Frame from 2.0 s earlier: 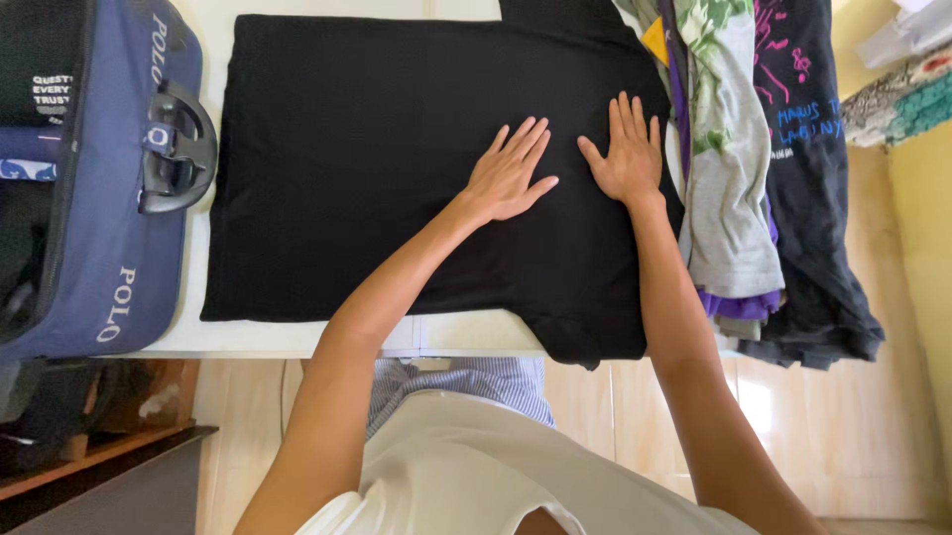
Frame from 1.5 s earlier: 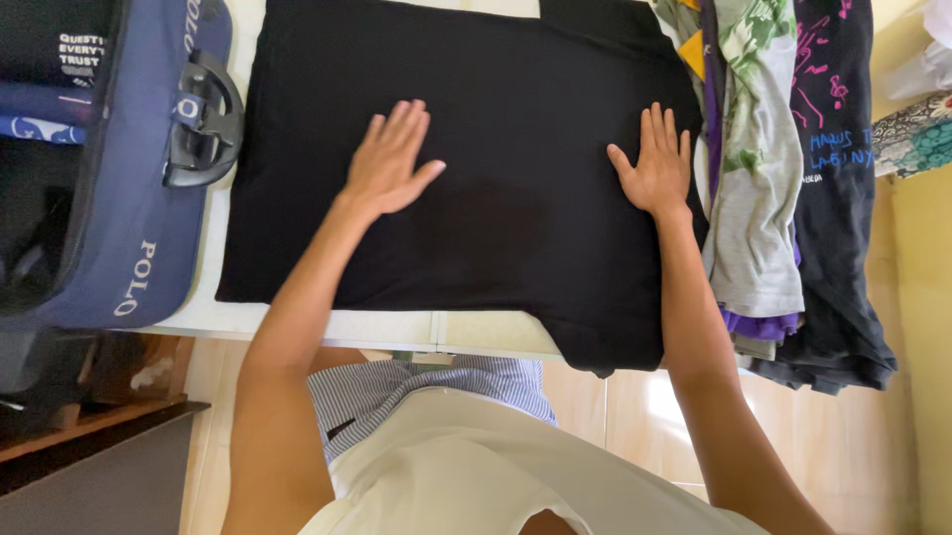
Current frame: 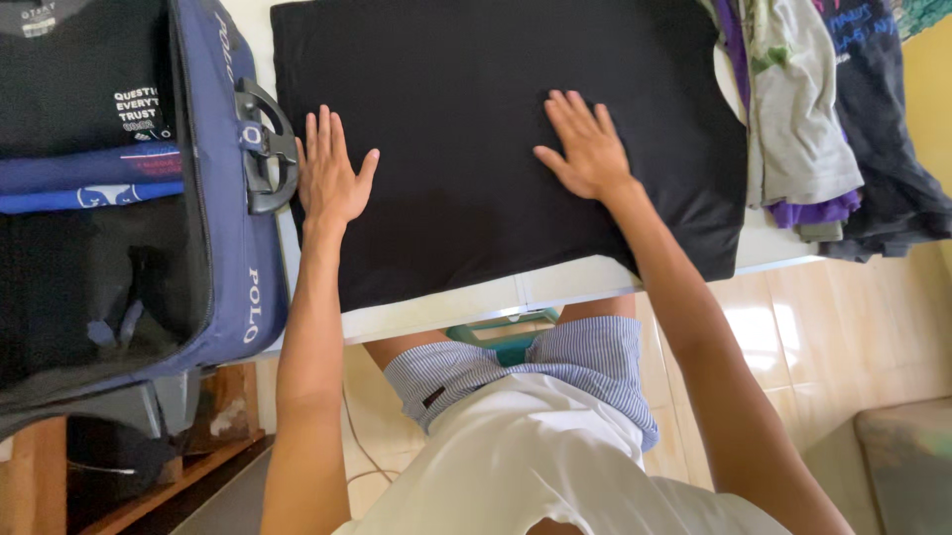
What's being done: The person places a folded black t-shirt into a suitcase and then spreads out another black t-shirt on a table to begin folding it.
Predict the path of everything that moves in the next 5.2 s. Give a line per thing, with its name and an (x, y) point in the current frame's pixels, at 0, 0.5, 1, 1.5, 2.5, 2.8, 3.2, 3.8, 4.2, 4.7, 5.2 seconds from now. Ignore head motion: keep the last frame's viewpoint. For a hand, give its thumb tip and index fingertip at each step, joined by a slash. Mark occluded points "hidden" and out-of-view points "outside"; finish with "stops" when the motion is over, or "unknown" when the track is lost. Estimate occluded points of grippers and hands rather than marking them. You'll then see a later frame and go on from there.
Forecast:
left hand: (376, 153)/(330, 113) (370, 156)/(322, 117) (615, 177)/(593, 121) (487, 213)/(458, 163) (397, 238)/(359, 194) (397, 239)/(359, 195) (389, 247)/(332, 207) (362, 204)/(305, 169) (355, 205)/(297, 169) (351, 206)/(294, 170) (510, 130)/(484, 86)
right hand: (540, 147)/(555, 100) (636, 136)/(662, 89) (645, 129)/(673, 85) (644, 130)/(671, 84) (547, 197)/(567, 145) (637, 184)/(677, 138) (656, 190)/(702, 152) (408, 244)/(402, 190) (454, 176)/(461, 125) (626, 103)/(655, 59) (644, 93)/(662, 53)

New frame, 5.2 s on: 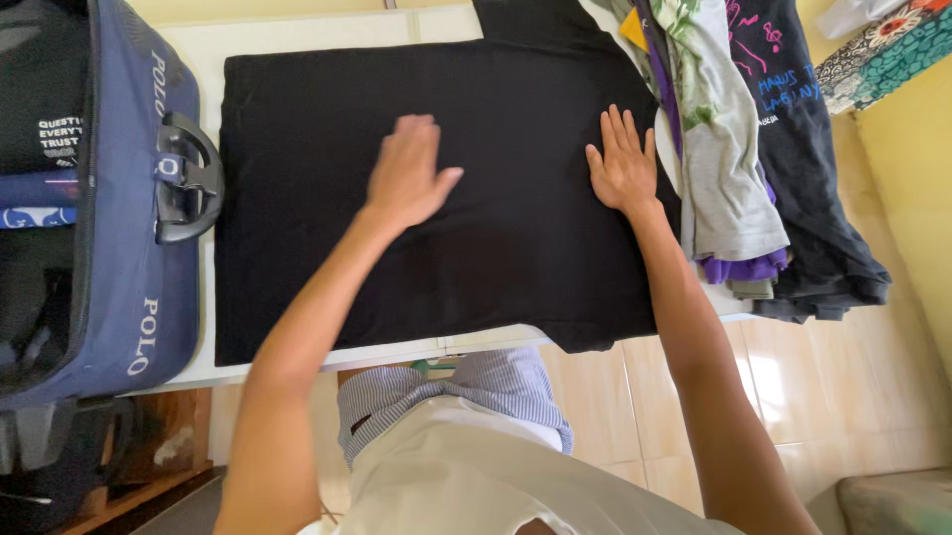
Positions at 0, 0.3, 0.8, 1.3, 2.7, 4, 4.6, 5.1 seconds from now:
left hand: (457, 175)/(432, 133) (551, 180)/(542, 130) (375, 133)/(347, 90) (302, 115)/(257, 85) (300, 126)/(256, 96) (523, 107)/(500, 57) (416, 106)/(392, 60) (319, 102)/(281, 67)
right hand: (590, 148)/(608, 113) (594, 152)/(612, 115) (591, 157)/(610, 120) (590, 151)/(608, 122) (561, 91)/(586, 45) (580, 89)/(615, 42) (578, 94)/(611, 50) (577, 96)/(610, 53)

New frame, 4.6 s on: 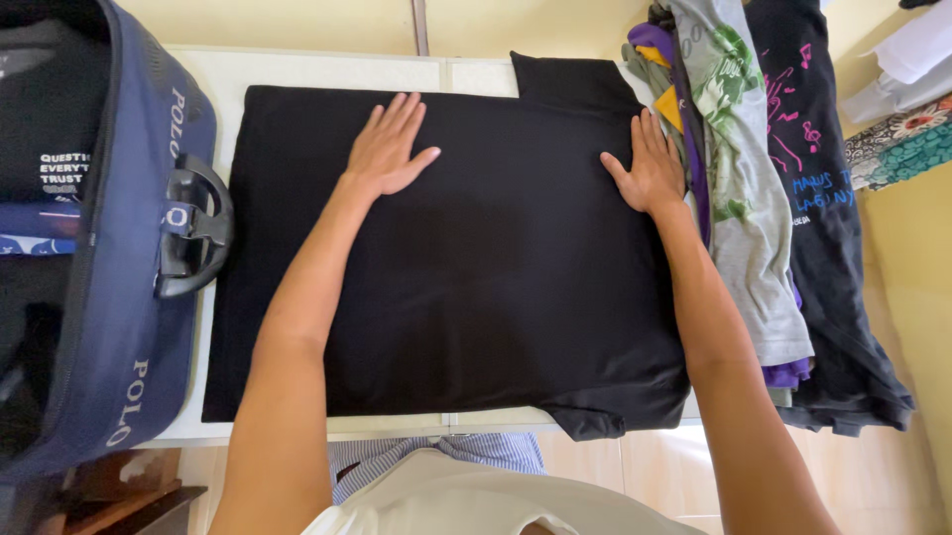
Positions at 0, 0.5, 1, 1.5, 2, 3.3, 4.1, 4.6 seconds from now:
left hand: (436, 151)/(417, 101) (337, 138)/(302, 98) (328, 135)/(282, 98) (323, 131)/(277, 93) (320, 130)/(274, 94) (317, 125)/(277, 85) (511, 232)/(500, 181) (340, 204)/(313, 158)
right hand: (603, 155)/(641, 114) (603, 157)/(640, 117) (606, 150)/(640, 108) (456, 157)/(478, 117) (599, 148)/(632, 112) (587, 199)/(621, 162) (603, 190)/(626, 155) (609, 193)/(634, 165)

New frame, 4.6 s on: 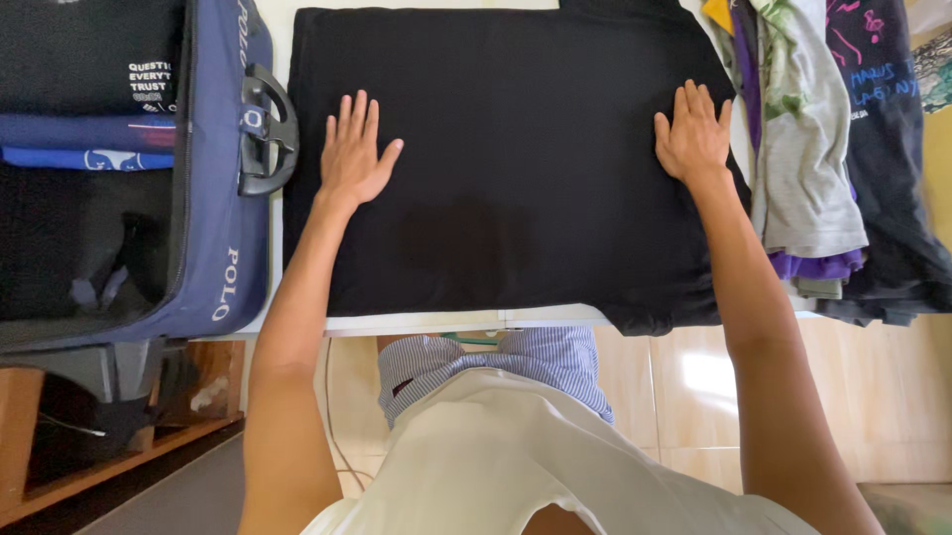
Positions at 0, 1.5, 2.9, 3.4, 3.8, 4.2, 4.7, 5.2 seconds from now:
plain black t-shirt: (503, 155) (503, 155) (503, 155) (503, 155) (503, 155) (503, 155) (503, 155) (523, 164)
left hand: (399, 141)/(370, 99) (382, 115)/(357, 77) (476, 224)/(456, 173) (374, 234)/(333, 189) (378, 230)/(337, 187) (380, 229)/(340, 186) (459, 219)/(439, 179) (647, 268)/(646, 257)
right hand: (659, 117)/(684, 86) (562, 154)/(584, 108) (595, 209)/(619, 164) (632, 195)/(656, 149) (481, 252)/(481, 200) (606, 220)/(622, 175) (705, 248)/(710, 216) (691, 267)/(692, 256)

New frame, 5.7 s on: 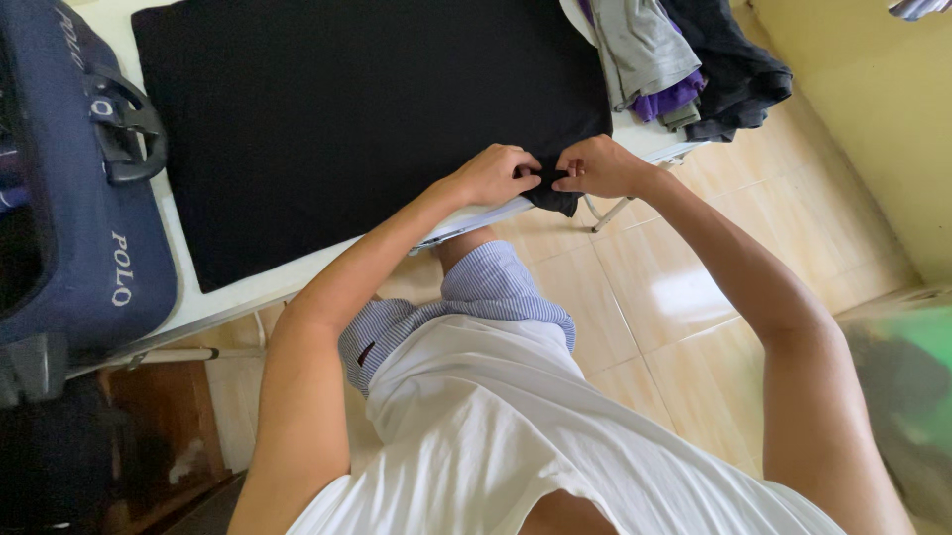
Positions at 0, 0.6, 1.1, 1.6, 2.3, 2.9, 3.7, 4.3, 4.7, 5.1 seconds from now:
left hand: (538, 181)/(537, 169) (538, 161)/(534, 185) (509, 175)/(484, 123) (506, 174)/(482, 121) (322, 214)/(268, 180) (378, 171)/(344, 130) (277, 219)/(225, 185) (377, 149)/(338, 107) (355, 158)/(318, 115) (262, 188)/(209, 157)
right hand: (558, 189)/(564, 173) (559, 135)/(552, 157) (500, 109)/(495, 83) (560, 97)/(585, 49) (554, 99)/(576, 54) (426, 153)/(420, 109) (541, 132)/(560, 88) (450, 116)/(448, 73) (432, 129)/(434, 82) (510, 114)/(525, 64)

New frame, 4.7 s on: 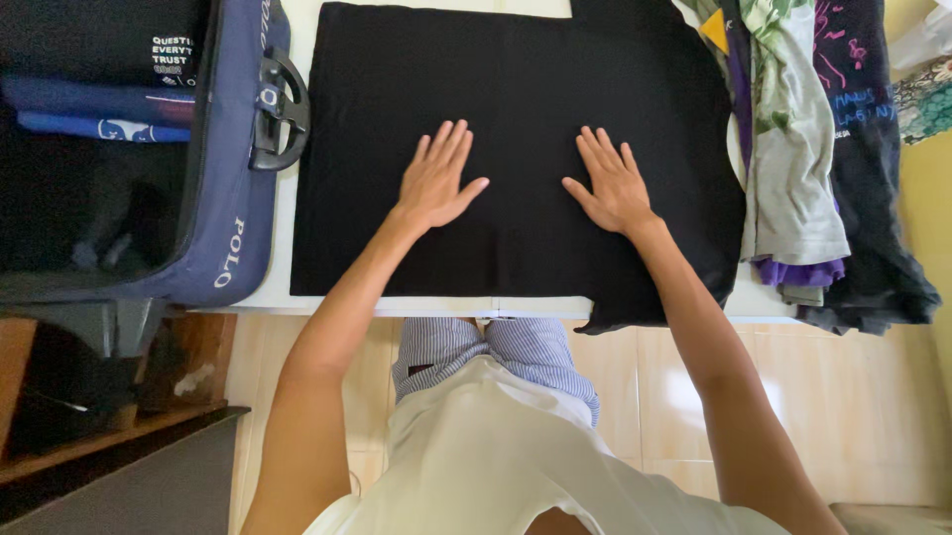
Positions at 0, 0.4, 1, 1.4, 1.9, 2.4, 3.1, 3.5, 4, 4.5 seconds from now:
plain black t-shirt: (515, 152) (515, 152) (515, 152) (515, 152) (515, 152) (515, 152) (515, 152) (515, 152) (568, 151) (578, 145)
left hand: (484, 181)/(464, 131) (390, 180)/(354, 136) (433, 81)/(401, 43) (405, 72)/(363, 37) (405, 71)/(363, 34) (404, 72)/(363, 37) (403, 71)/(365, 38) (544, 9)/outside outside outside
right hand: (566, 180)/(583, 136) (644, 190)/(676, 148) (557, 123)/(570, 83) (513, 104)/(522, 59) (626, 78)/(653, 38) (653, 87)/(691, 53) (658, 83)/(696, 47) (656, 66)/(672, 28) (660, 74)/(678, 35) (659, 76)/(676, 39)

